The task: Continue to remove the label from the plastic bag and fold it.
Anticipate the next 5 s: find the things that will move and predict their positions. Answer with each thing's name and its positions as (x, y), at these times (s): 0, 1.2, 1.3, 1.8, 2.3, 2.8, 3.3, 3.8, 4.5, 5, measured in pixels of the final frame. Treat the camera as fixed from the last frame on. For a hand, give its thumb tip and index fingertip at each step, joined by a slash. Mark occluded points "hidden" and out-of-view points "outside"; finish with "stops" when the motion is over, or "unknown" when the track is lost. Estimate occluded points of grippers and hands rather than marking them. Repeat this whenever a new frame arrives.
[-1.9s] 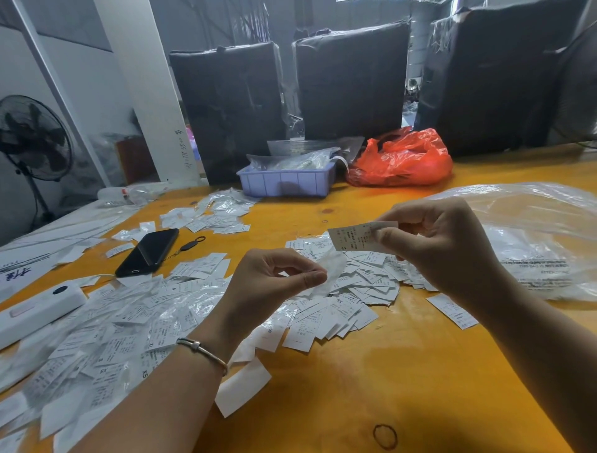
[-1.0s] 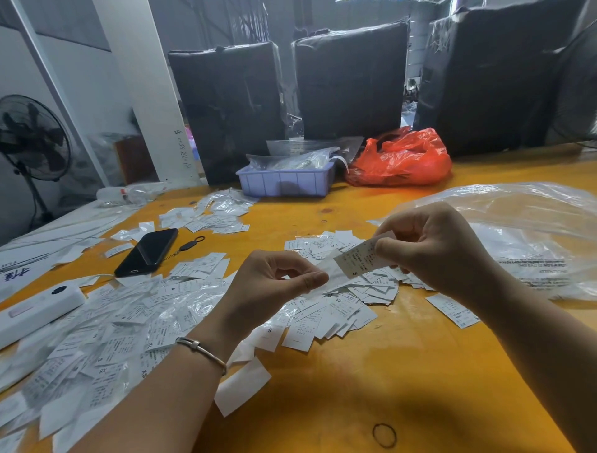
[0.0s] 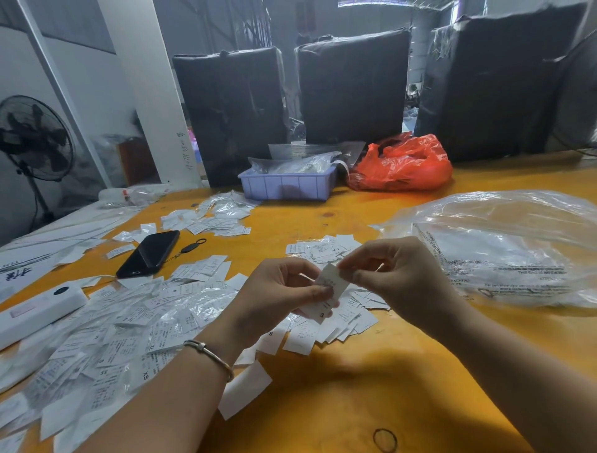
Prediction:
small clear plastic sleeve: hidden hidden hidden hidden (326, 294) (315, 284) (334, 284) (335, 297) (307, 274) (307, 283)
left hand: (332, 291)/(332, 283) (241, 283)/(234, 293) (234, 287)/(238, 298) (286, 281)/(300, 291) (339, 294)/(335, 261) (315, 280)/(310, 287) (327, 286)/(316, 291) (337, 290)/(314, 296) (319, 285)/(313, 281) (309, 272)/(310, 271)
right hand: (343, 273)/(337, 268) (459, 252)/(455, 239) (454, 258)/(461, 245) (464, 237)/(460, 248) (333, 287)/(330, 280) (350, 293)/(344, 271) (346, 275)/(352, 284) (341, 286)/(347, 291) (464, 252)/(476, 231) (338, 285)/(331, 265)

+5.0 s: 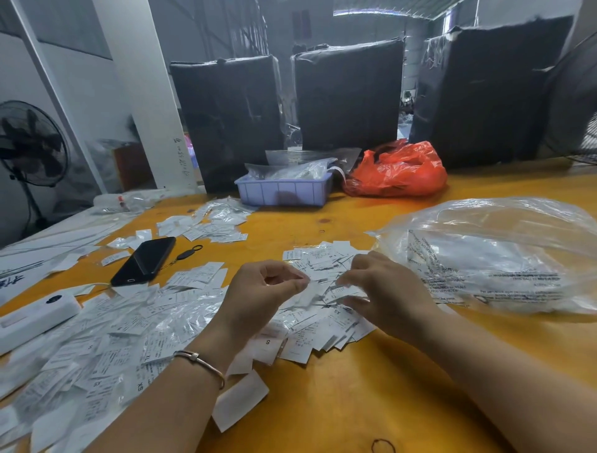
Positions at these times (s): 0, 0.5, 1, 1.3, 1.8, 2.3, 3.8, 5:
white printed label: hidden hidden (363, 267) (348, 283) (367, 258) (360, 242) (350, 254) (334, 285)
small clear plastic sleeve: (304, 290) (305, 292) (312, 291) (318, 284) (316, 292) (322, 280) (325, 285) (330, 290)
left hand: (306, 280)/(307, 278) (311, 286)/(301, 288) (317, 280)/(311, 283) (310, 281)/(310, 278) (315, 292)/(316, 282) (316, 281)/(323, 274) (323, 286)/(326, 281) (324, 289)/(324, 289)
right hand: (335, 293)/(328, 272) (342, 278)/(349, 285) (360, 254)/(365, 253) (360, 288)/(336, 278) (364, 268)/(362, 217) (356, 248)/(366, 193) (348, 260)/(345, 211) (348, 277)/(342, 255)

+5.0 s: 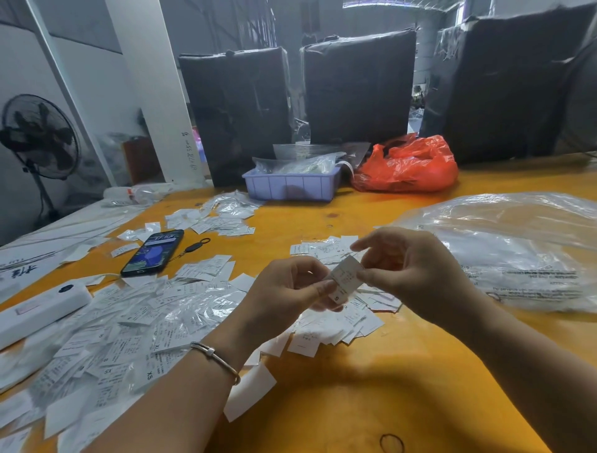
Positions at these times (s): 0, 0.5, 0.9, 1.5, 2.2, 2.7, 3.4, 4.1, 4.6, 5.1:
white printed label: (343, 279) (335, 292) (327, 311) hidden hidden hidden hidden hidden hidden hidden
small clear plastic sleeve: (339, 284) (334, 294) (327, 311) hidden hidden hidden hidden hidden hidden hidden
white printed label marked M: hidden hidden hidden hidden hidden hidden hidden (343, 284) (363, 274) (360, 281)
small clear plastic sleeve: hidden hidden hidden hidden hidden hidden (311, 285) (309, 274) (317, 273) (332, 273)
left hand: (333, 283)/(332, 283) (337, 290)/(338, 285) (339, 289)/(337, 276) (270, 270)/(273, 285) (238, 282)/(245, 283) (295, 282)/(308, 279) (310, 276)/(310, 277) (305, 276)/(297, 266) (315, 275)/(313, 271) (325, 272)/(321, 270)
right hand: (357, 272)/(351, 249) (348, 278)/(343, 270) (339, 291)/(333, 289) (396, 266)/(393, 271) (473, 262)/(470, 261) (437, 239)/(437, 256) (349, 311)/(340, 293) (362, 271)/(360, 274) (374, 271)/(374, 260) (354, 260)/(348, 270)

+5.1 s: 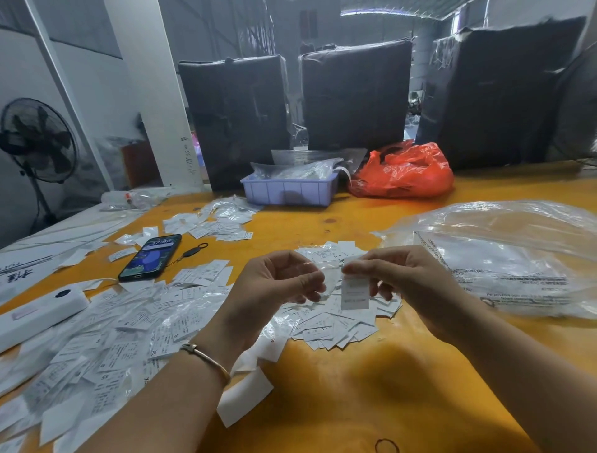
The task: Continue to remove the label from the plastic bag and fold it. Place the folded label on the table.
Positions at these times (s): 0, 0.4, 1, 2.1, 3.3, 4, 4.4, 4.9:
white printed label marked M: (355, 287) (359, 297) (370, 234) (361, 267) (328, 286) (319, 299) (294, 312) hidden
small clear plastic sleeve: (328, 279) (334, 292) (336, 287) (338, 292) (326, 290) (319, 299) (294, 312) hidden
left hand: (322, 278)/(318, 276) (336, 304)/(333, 298) (336, 298)/(334, 295) (339, 299)/(338, 298) (339, 289)/(341, 293) (337, 289)/(339, 289) (308, 286)/(316, 284) (239, 286)/(243, 300)
right hand: (350, 267)/(344, 276) (346, 290)/(342, 291) (368, 245)/(383, 186) (371, 262)/(348, 237) (345, 271)/(344, 270) (350, 280)/(337, 277) (371, 260)/(363, 264) (462, 260)/(457, 245)

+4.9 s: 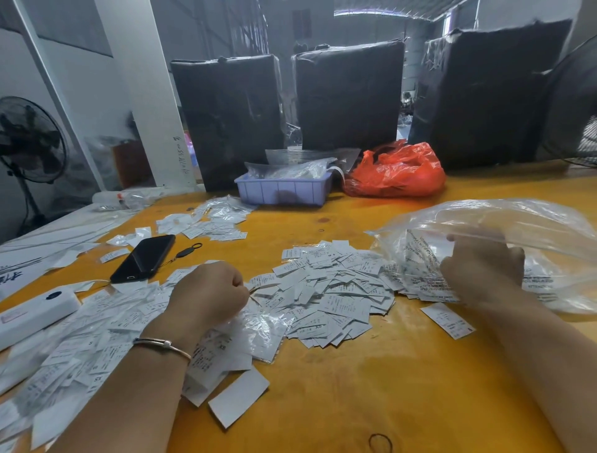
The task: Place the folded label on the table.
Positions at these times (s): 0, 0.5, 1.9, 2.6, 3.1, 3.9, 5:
white printed label: hidden hidden hidden hidden hidden (344, 303) (363, 229)
small clear plastic sleeve: hidden hidden hidden hidden (329, 298) (309, 288) (306, 277)
left hand: (233, 286)/(237, 299) (253, 283)/(268, 293) (272, 289)/(288, 300) (279, 288)/(293, 295) (332, 310)/(335, 279) (310, 294)/(308, 294) (329, 286)/(317, 271)
right hand: (453, 258)/(448, 243) (463, 257)/(450, 259) (449, 245)/(443, 253) (426, 229)/(424, 238) (332, 285)/(332, 280) (346, 306)/(352, 305) (368, 237)/(387, 177)

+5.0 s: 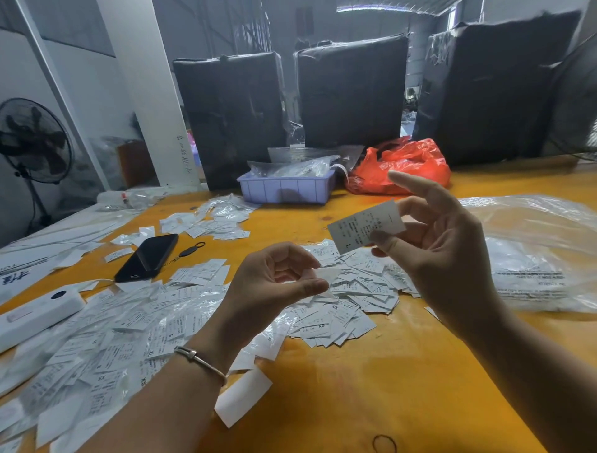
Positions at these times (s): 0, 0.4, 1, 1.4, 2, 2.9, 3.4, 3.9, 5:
white printed label: (366, 227) (364, 235) (350, 237) (345, 246) (352, 265) (353, 268) (344, 275) (341, 289) (371, 216)
small clear plastic sleeve: (308, 276) (316, 284) (316, 285) (317, 276) (331, 283) (333, 279) (332, 286) (322, 278) (332, 287)
left hand: (331, 285)/(320, 270) (327, 280)/(318, 279) (331, 286)/(318, 282) (330, 284)/(320, 284) (332, 284)/(328, 289) (330, 284)/(325, 272) (336, 296)/(329, 282) (326, 276)/(324, 257) (331, 292)/(329, 286)
right hand: (372, 236)/(390, 174) (376, 233)/(363, 205) (360, 240)/(372, 185) (354, 249)/(356, 196) (364, 264)/(352, 203) (370, 269)/(349, 226) (357, 270)/(342, 232) (349, 272)/(331, 271) (380, 223)/(397, 167)

